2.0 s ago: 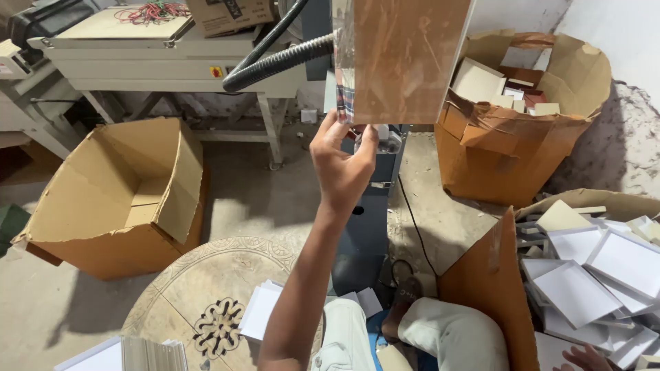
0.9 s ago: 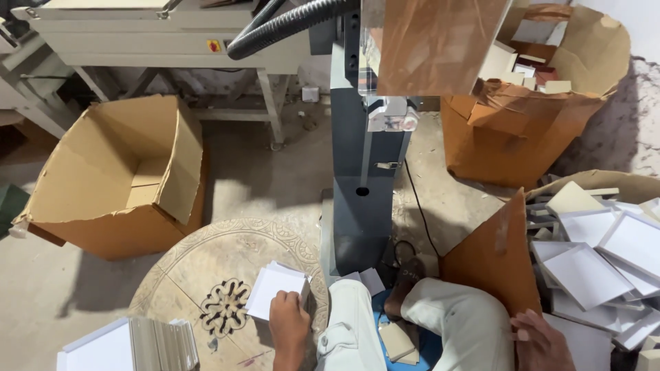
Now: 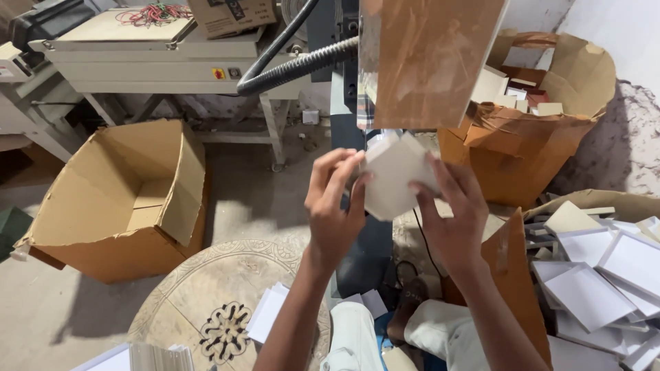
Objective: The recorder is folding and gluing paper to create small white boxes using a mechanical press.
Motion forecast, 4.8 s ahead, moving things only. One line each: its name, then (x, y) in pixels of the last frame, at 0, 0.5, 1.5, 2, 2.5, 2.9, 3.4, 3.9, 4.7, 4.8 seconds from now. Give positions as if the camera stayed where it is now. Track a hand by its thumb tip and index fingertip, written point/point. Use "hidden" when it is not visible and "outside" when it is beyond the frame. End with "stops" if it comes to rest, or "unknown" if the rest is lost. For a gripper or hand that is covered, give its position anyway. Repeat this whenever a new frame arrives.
small white paper box: (396, 177) (391, 157) (394, 166) (389, 167) (406, 165) (384, 164) (404, 205) (419, 285) (439, 300) (452, 300)
left hand: (366, 172)/(359, 153) (359, 156)/(365, 143) (352, 165)/(362, 144) (355, 161)/(362, 146) (379, 176)/(396, 164) (350, 160)/(356, 144) (379, 237)/(355, 163) (373, 355)/(353, 228) (410, 353)/(397, 249) (412, 345)/(393, 248)
right hand: (415, 188)/(427, 155) (412, 167)/(417, 145) (413, 167)/(419, 146) (414, 166)/(416, 143) (412, 175)/(416, 151) (415, 166)/(416, 144) (437, 226)/(431, 213) (461, 357)/(483, 228) (481, 362)/(503, 249) (491, 359)/(519, 254)

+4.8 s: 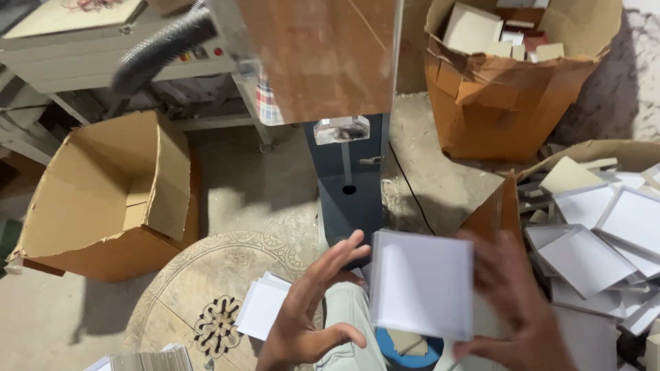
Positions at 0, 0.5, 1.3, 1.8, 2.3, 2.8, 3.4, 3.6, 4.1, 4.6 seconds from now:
small white paper box: (422, 284) (636, 282) stops
small white paper box: (262, 306) (265, 302) (338, 245) (317, 157) (319, 148) (308, 146) (324, 152) (314, 159) (303, 149) (315, 151)
left hand: (369, 346)/(344, 242) (279, 314)/(275, 315) (314, 243)/(309, 229) (295, 150)/(297, 142) (309, 142)/(310, 131) (293, 137)/(288, 127) (299, 148)/(303, 133) (303, 156)/(298, 138) (279, 159)/(283, 132) (281, 162)/(288, 135)
right hand: (457, 350)/(488, 231) (566, 349)/(607, 324) (381, 255)/(372, 219) (373, 149)/(370, 131) (375, 149)/(380, 124) (371, 136)/(371, 125) (360, 152)/(366, 122) (365, 144)/(380, 115) (374, 137)/(372, 126) (374, 139)/(378, 128)

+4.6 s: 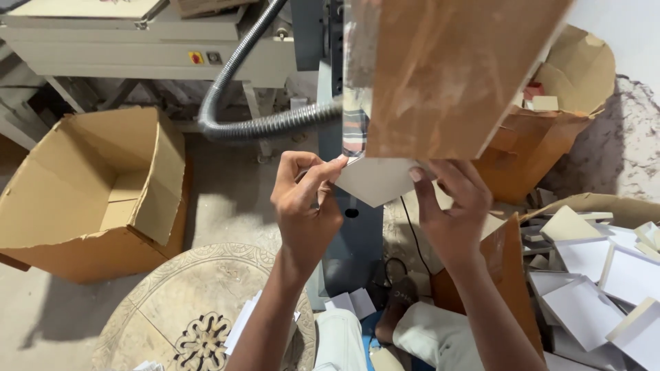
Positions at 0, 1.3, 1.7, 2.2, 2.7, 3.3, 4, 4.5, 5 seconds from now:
small white paper box: (376, 177) (381, 191) (378, 188) (387, 201) (413, 259) (403, 292) (400, 279) (391, 304) outside
small white paper box: (243, 323) (243, 323) (243, 323) (243, 323) (243, 323) (243, 323) (243, 323) (243, 323) (254, 335)
left hand: (325, 182)/(342, 157) (339, 175)/(345, 158) (334, 180)/(343, 156) (362, 217)/(356, 183) (389, 306)/(384, 289) (216, 242)/(215, 250) (354, 296)/(345, 282) (361, 321)/(355, 296) (311, 349)/(296, 319)
right hand: (417, 171)/(423, 160) (420, 178)/(429, 163) (417, 180)/(424, 172) (412, 224)/(418, 203) (450, 303)/(451, 289) (450, 330)/(447, 314) (442, 306)/(449, 282) (451, 333)/(464, 307) outside

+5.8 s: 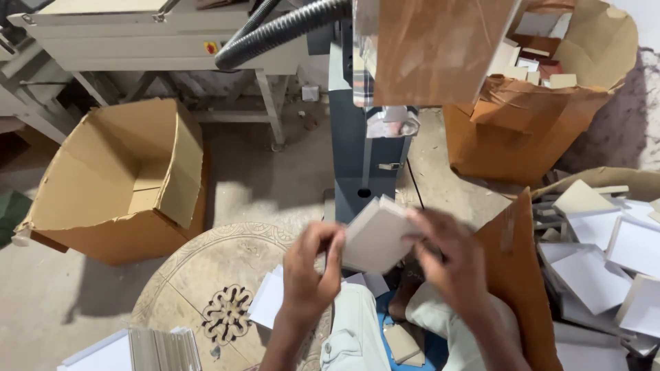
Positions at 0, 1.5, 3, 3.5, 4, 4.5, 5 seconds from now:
small white paper box: (377, 236) (384, 124) (387, 129) (387, 161) (430, 268) (475, 362) (478, 352)
left hand: (342, 238)/(340, 232) (350, 117)/(354, 103) (347, 121)/(353, 107) (354, 166)/(338, 135) (376, 295)/(354, 197) outside/(366, 288) outside/(373, 260)
right hand: (405, 246)/(403, 215) (419, 129)/(424, 108) (417, 133)/(426, 108) (450, 169)/(453, 149) (489, 298)/(489, 296) outside/(560, 280) outside/(570, 281)

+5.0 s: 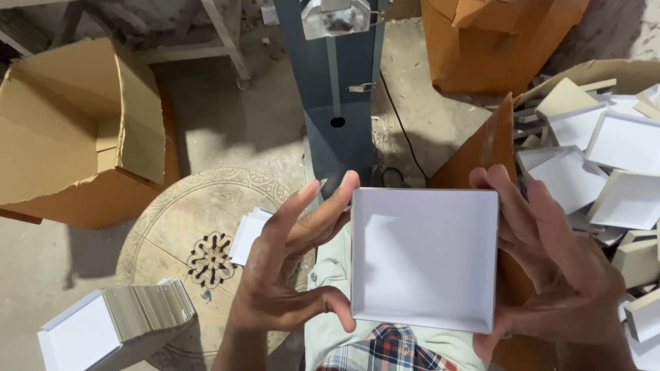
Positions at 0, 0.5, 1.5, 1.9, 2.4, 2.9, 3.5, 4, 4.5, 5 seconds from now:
small white paper box: (250, 238) (272, 235) (363, 65) (354, 88) (366, 74) (352, 72) (348, 70) (380, 60) (352, 61) (387, 130)
left hand: (354, 327)/(315, 180) (281, 224)/(271, 214) (290, 45)/(282, 11) (291, 42)/(288, 17) (312, 44)/(314, 26) (290, 35)/(287, 17) (284, 28)/(279, 12) (323, 41)/(320, 24) (288, 29)/(283, 8) (328, 202)/(295, 57)
right hand: (469, 334)/(528, 177) (584, 259)/(599, 236) (363, 58)/outside (379, 39)/(379, 30) (370, 70)/(359, 35) (373, 35)/(372, 12) (368, 39)/(373, 17) (369, 55)/(369, 17) (362, 36)/(372, 6) (398, 168)/(398, 163)

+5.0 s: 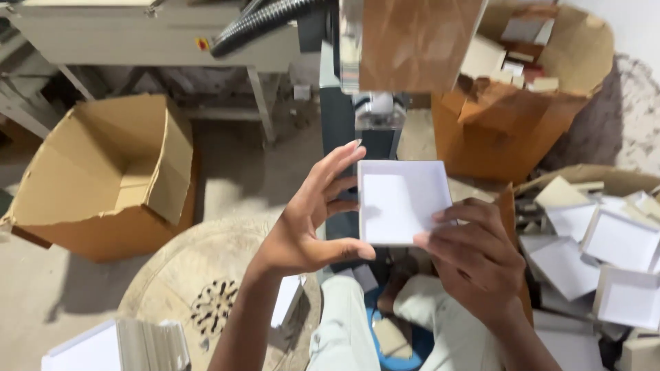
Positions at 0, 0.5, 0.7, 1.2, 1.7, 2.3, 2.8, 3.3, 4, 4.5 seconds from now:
small white paper box: (404, 202) (426, 283) (431, 288) (441, 290) hidden hidden hidden hidden hidden hidden
flat white box blank: (287, 299) (287, 299) (287, 299) (287, 299) (265, 292) (268, 291) (268, 291) (270, 292) (364, 194) (371, 128)
left hand: (368, 260)/(350, 145) (377, 365)/(363, 222) (380, 364)/(362, 211) (384, 351)/(363, 226) (281, 313)/(273, 312) (349, 328)/(356, 315) (320, 312)/(310, 299) (286, 313)/(282, 312) (328, 188)/(327, 175) (337, 122)/(347, 104)
right hand: (422, 237)/(424, 233) (466, 361)/(495, 234) (475, 360)/(500, 234) (486, 351)/(511, 245) unknown

